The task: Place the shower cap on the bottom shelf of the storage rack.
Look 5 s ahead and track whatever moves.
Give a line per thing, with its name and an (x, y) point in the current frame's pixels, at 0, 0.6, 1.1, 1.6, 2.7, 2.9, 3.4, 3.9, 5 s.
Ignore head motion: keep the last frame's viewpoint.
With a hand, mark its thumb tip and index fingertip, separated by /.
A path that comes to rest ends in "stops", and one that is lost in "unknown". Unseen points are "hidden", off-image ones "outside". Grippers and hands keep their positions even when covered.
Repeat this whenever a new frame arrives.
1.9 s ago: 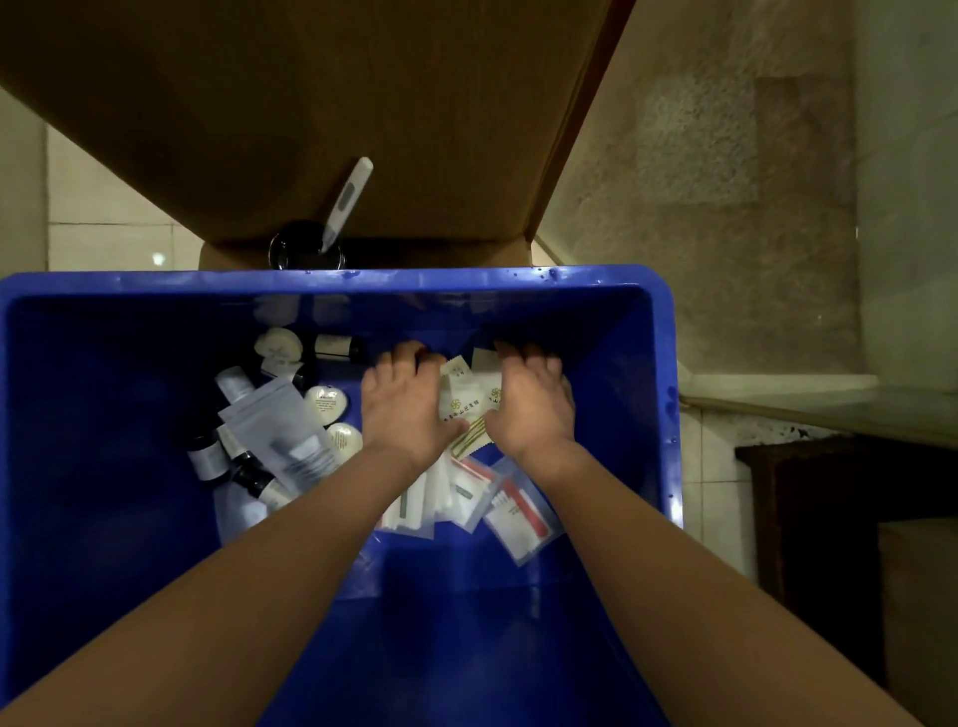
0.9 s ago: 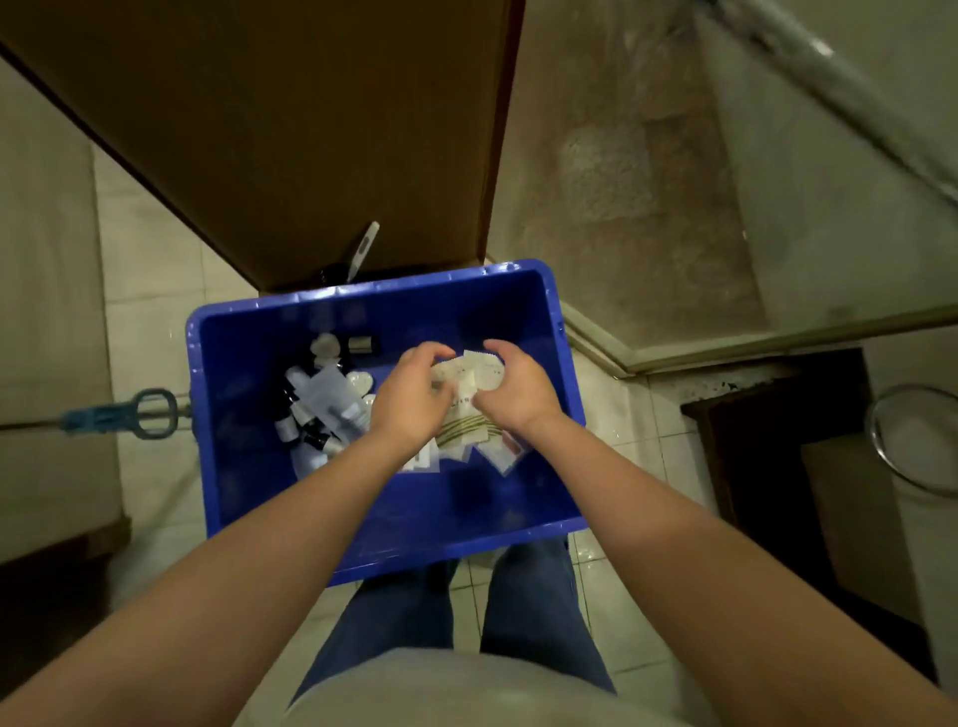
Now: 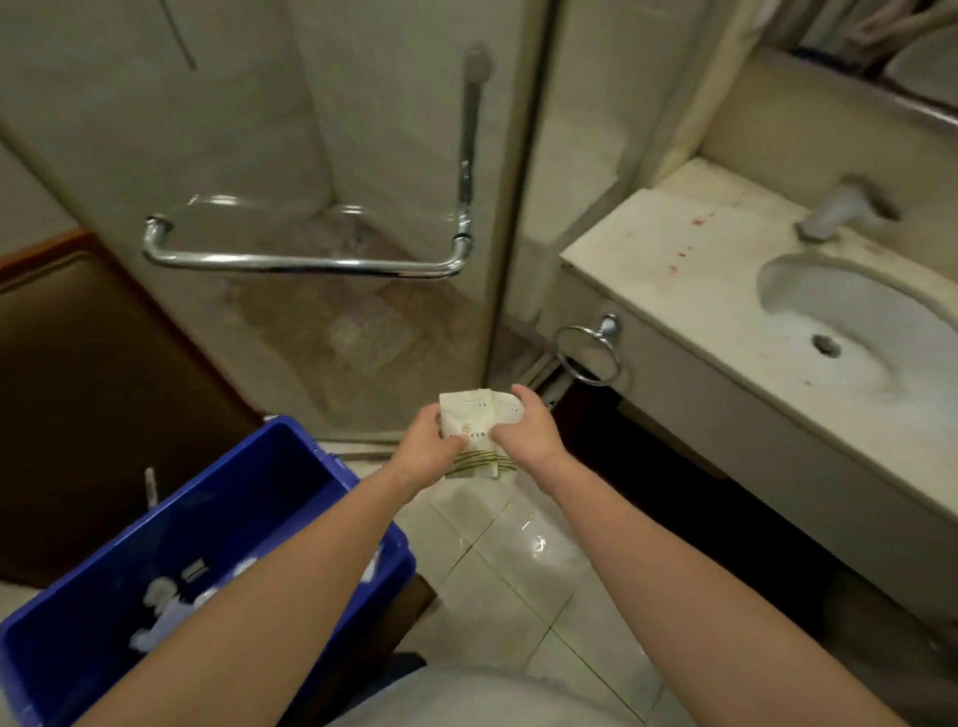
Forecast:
stack of pale yellow striped packets: (477, 429) (730, 445) outside outside outside outside outside outside outside
left hand: (462, 439)/(458, 416) (711, 454)/(705, 407) (943, 493)/outside outside outside outside outside outside outside
right hand: (496, 434)/(515, 386) (758, 467)/(785, 408) outside outside outside outside outside outside outside

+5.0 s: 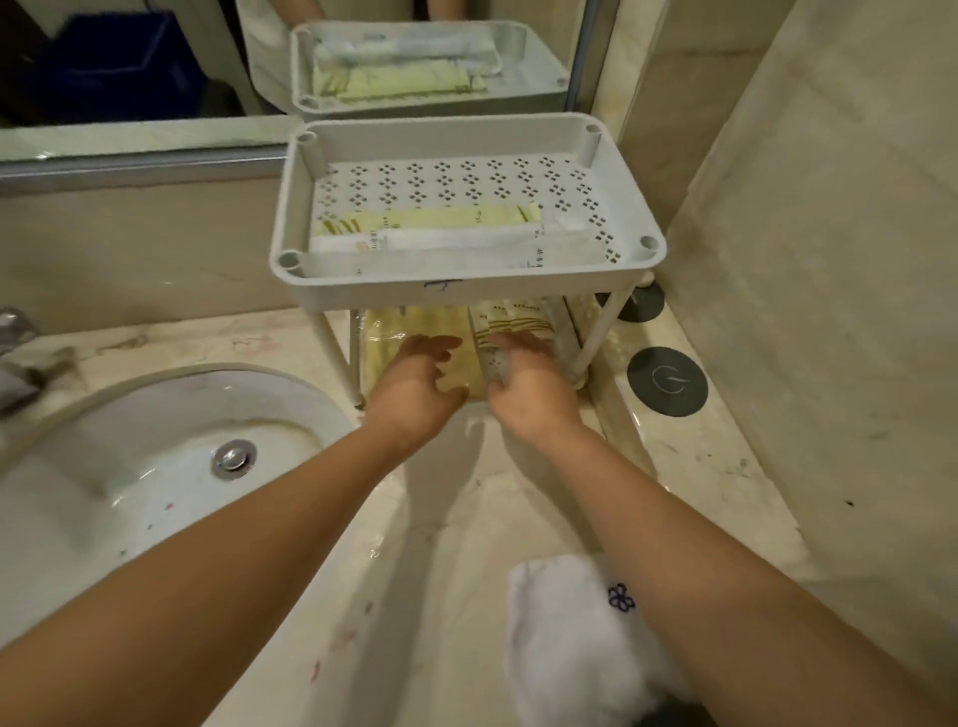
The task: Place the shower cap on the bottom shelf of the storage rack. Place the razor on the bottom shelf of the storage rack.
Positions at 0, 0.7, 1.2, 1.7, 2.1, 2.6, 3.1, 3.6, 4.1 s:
left hand: (464, 385)/(458, 338) (256, 523)/(222, 460) outside unknown
right hand: (491, 383)/(489, 335) (306, 506)/(274, 444) outside outside unknown

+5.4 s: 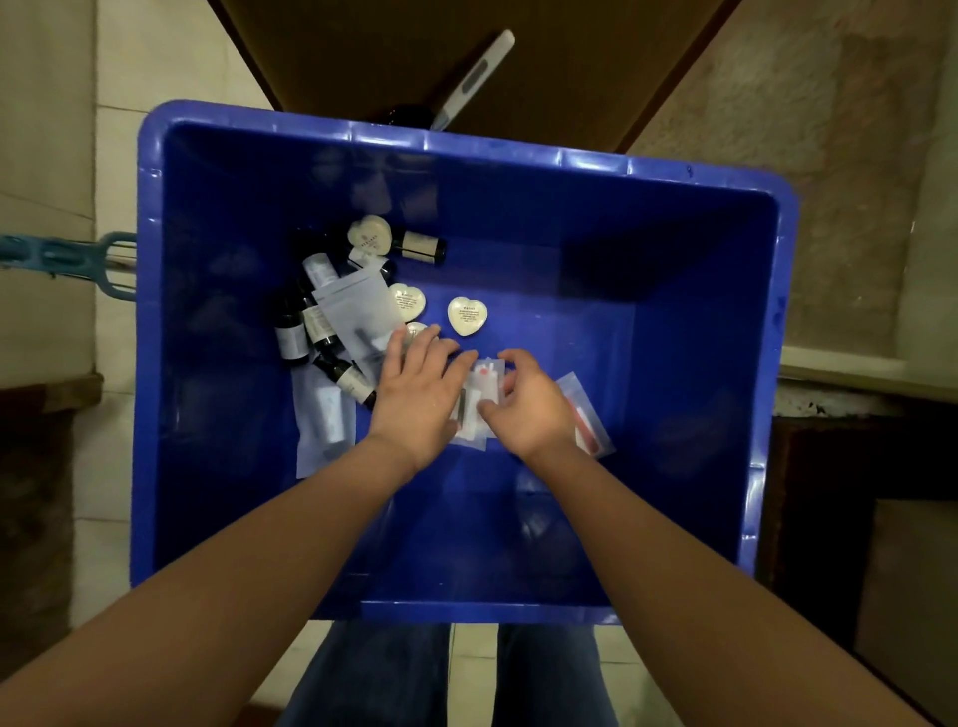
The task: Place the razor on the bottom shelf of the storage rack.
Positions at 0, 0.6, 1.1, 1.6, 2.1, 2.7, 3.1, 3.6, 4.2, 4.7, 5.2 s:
clear care kit packets with red stripe: (476, 400) (505, 415) (666, 463) outside outside outside outside outside outside outside outside
left hand: (456, 409)/(470, 340) (495, 423)/(487, 358) (645, 452)/(630, 346) outside unknown
right hand: (485, 398)/(501, 353) (540, 404)/(529, 376) (753, 484)/(743, 439) outside unknown

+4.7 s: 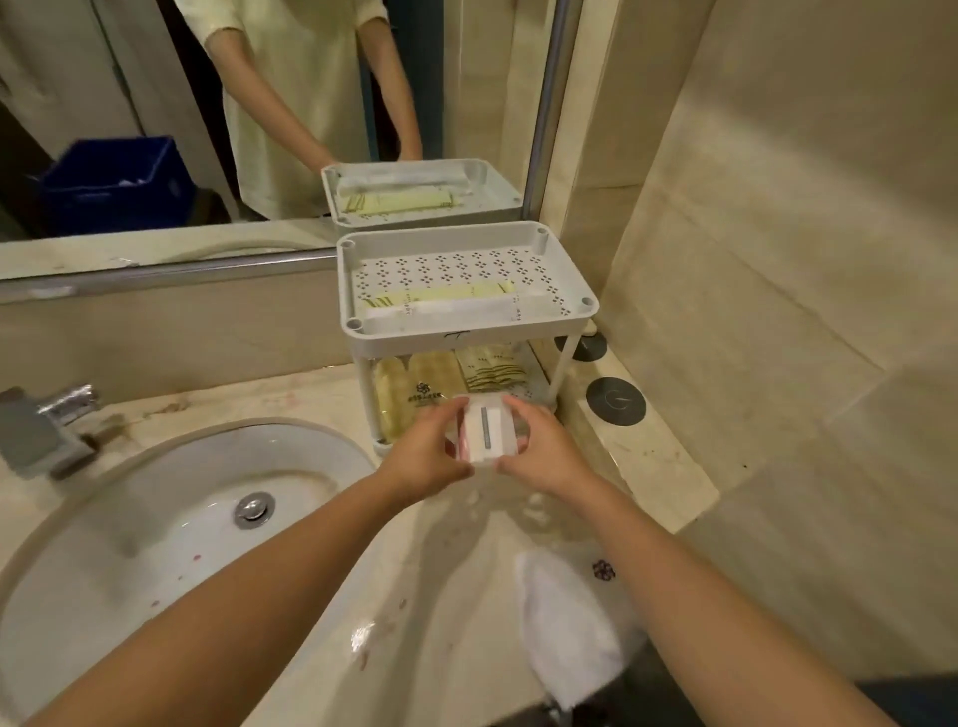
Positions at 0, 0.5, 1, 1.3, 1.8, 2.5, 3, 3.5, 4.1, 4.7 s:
clear care kit packets with red stripe: (486, 429) (490, 398) (488, 400) (489, 403) (491, 400) (491, 400) (491, 400) hidden hidden hidden
left hand: (473, 470)/(466, 397) (483, 422)/(474, 381) (475, 412)/(486, 402) (477, 410)/(478, 400) (464, 438)/(454, 408) (240, 600)/(207, 555) outside unknown
right hand: (492, 467)/(503, 395) (503, 410)/(498, 376) (503, 412)/(494, 386) (502, 411)/(496, 394) (484, 428)/(485, 390) (277, 576)/(256, 515) outside outside unknown

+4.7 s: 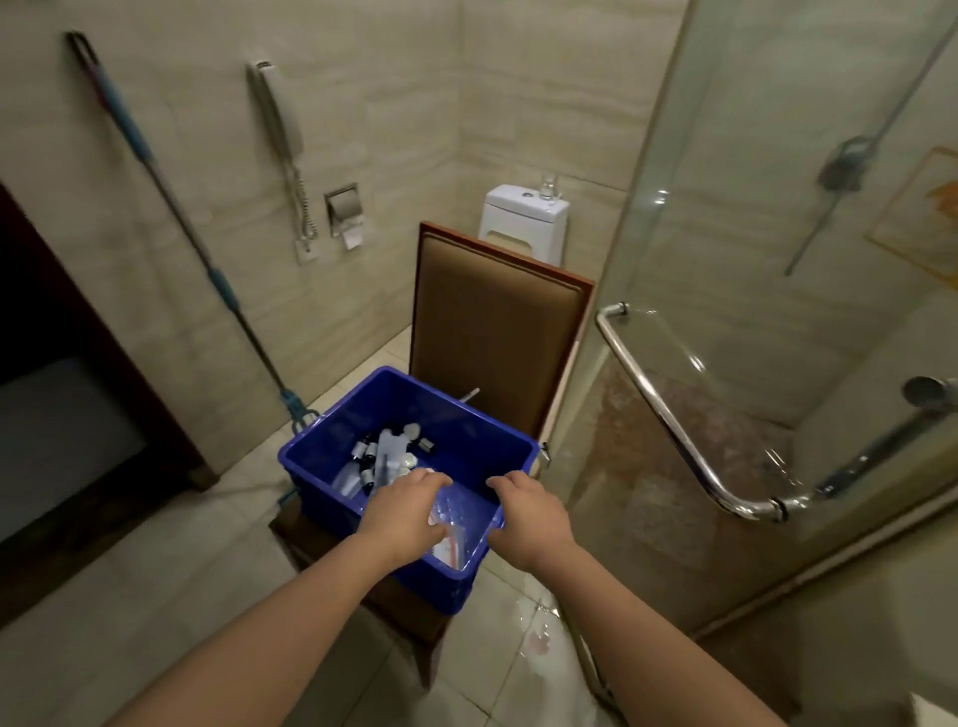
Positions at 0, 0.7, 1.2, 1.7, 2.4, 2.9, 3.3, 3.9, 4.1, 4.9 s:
pair of clear care kit packets with red stripe: (448, 540) (448, 540) (448, 540) (437, 530) (430, 520) (453, 452) (505, 441) (628, 590) outside hidden
left hand: (450, 520)/(453, 470) (411, 478)/(421, 451) (411, 507)/(426, 492) (421, 514)/(445, 505) (408, 504)/(413, 503) (435, 445)/(445, 448) (495, 436)/(508, 433) (615, 574)/(655, 532) outside/(730, 704) unknown
right hand: (489, 522)/(485, 477) (451, 485)/(456, 461) (444, 525)/(455, 511) (443, 547)/(462, 536) (448, 528)/(462, 520) (472, 463)/(482, 453) (515, 450)/(533, 442) (616, 615)/(705, 608) outside unknown

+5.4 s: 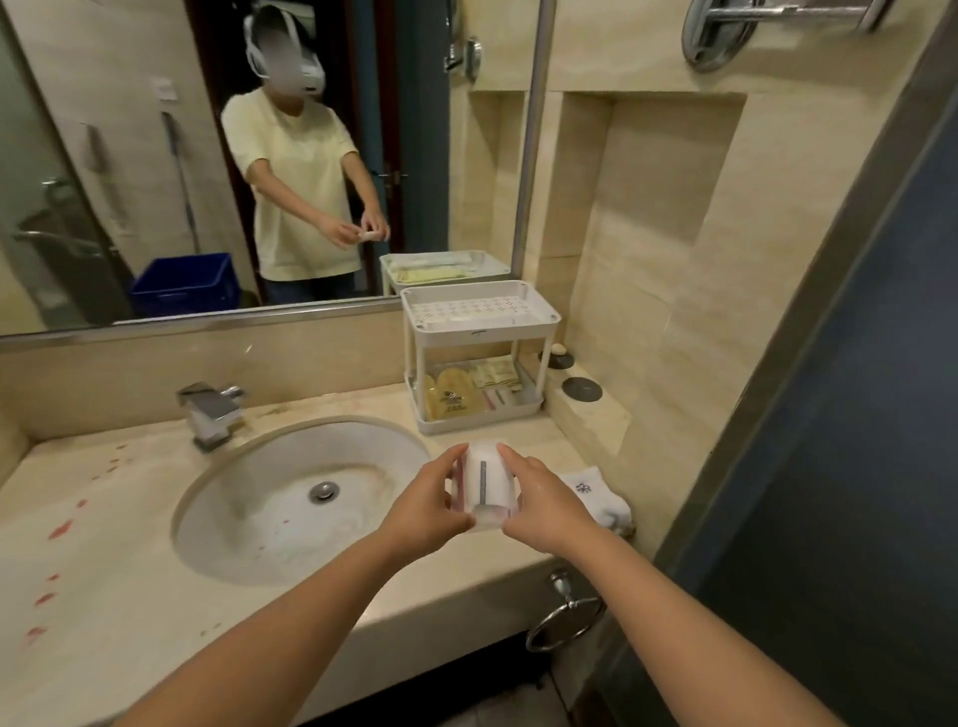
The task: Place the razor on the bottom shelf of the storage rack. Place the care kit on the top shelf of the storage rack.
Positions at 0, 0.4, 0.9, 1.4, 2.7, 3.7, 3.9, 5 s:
pair of clear care kit packets with red stripe: (484, 483) (499, 439) (508, 399) (513, 389) (512, 388) (512, 388) (512, 388) hidden
left hand: (480, 522)/(473, 446) (488, 467)/(486, 409) (506, 416)/(493, 378) (509, 400)/(505, 386) (495, 403)/(495, 393) (350, 503)/(323, 482) (295, 565)/(260, 543) outside
right hand: (503, 516)/(499, 440) (513, 461)/(511, 409) (527, 407)/(515, 379) (530, 402)/(516, 393) (519, 401)/(509, 390) (382, 480)/(358, 467) (333, 527)/(300, 513) outside

